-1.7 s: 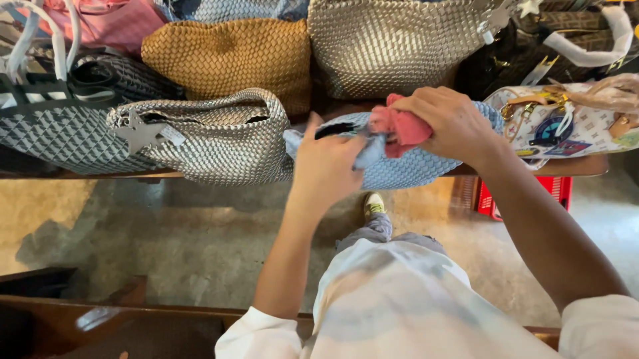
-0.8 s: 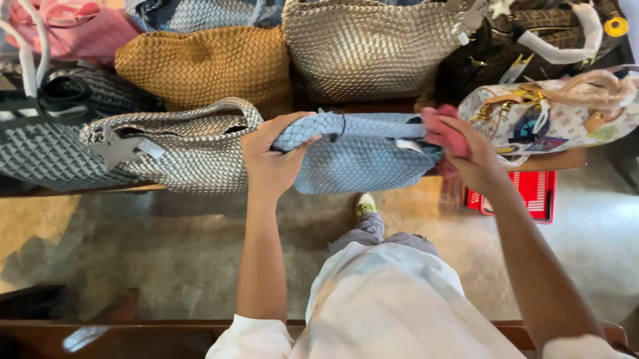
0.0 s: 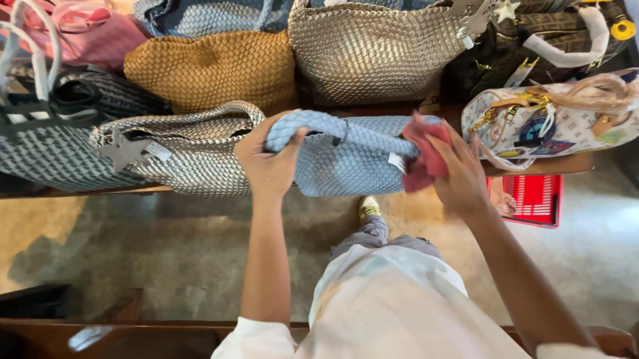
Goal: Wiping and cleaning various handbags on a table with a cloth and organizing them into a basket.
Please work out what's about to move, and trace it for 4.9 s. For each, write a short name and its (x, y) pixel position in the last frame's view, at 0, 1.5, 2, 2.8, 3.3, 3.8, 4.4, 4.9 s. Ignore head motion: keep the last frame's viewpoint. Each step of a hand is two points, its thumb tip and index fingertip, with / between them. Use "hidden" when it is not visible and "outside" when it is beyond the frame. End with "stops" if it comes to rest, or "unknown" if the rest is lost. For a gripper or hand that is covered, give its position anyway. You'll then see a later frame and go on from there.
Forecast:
light blue woven handbag: (354, 158) (409, 159) (381, 171) (391, 147) (387, 153) (421, 126) stops
red cleaning cloth: (423, 152) (347, 175) (347, 232) (441, 119) (459, 210) (456, 179) (433, 200) (436, 110)
left hand: (305, 126)/(293, 113) (339, 156)/(332, 154) (301, 158)/(299, 158) (327, 177)/(311, 164) (346, 191)/(302, 182) (378, 167)/(350, 160) (385, 203)/(360, 194) (381, 211)/(373, 203)
right hand: (430, 161)/(425, 136) (362, 154)/(352, 143) (349, 212)/(329, 209) (435, 106)/(427, 114) (442, 201)/(463, 181) (441, 168)/(465, 150) (425, 189)/(432, 177) (429, 126)/(430, 103)

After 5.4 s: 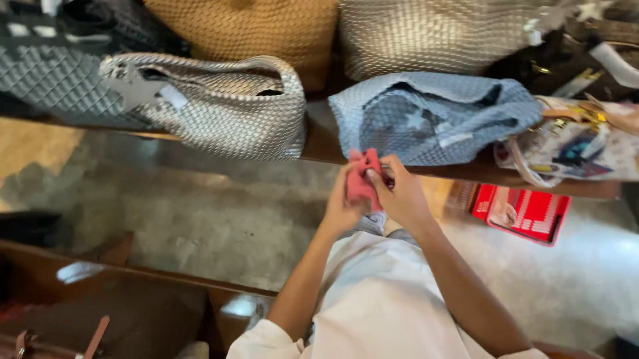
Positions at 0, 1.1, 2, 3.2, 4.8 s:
red cleaning cloth: (363, 179) (304, 136) (304, 136) hidden hidden
silver woven handbag: (220, 108) (220, 108) (190, 116) (130, 86) outside
left hand: (371, 196)/(357, 161) (313, 184)/(310, 177) (124, 114)/(97, 110) outside outside
right hand: (369, 179)/(376, 169) (433, 258)/(376, 262) (284, 99)/(294, 83) (373, 153)/(363, 153) outside

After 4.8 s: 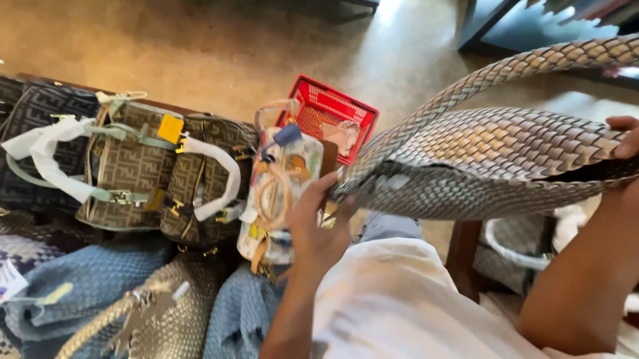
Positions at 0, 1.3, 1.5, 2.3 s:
silver woven handbag: (494, 162) (316, 77) stops
left hand: (350, 197)/(337, 178) (302, 92)/(293, 84) (334, 106)/(325, 98) (388, 60)/(376, 58)
right hand: (610, 151)/(614, 132) (359, 106)/(358, 103) (362, 117)/(358, 115) (370, 59)/(367, 62)

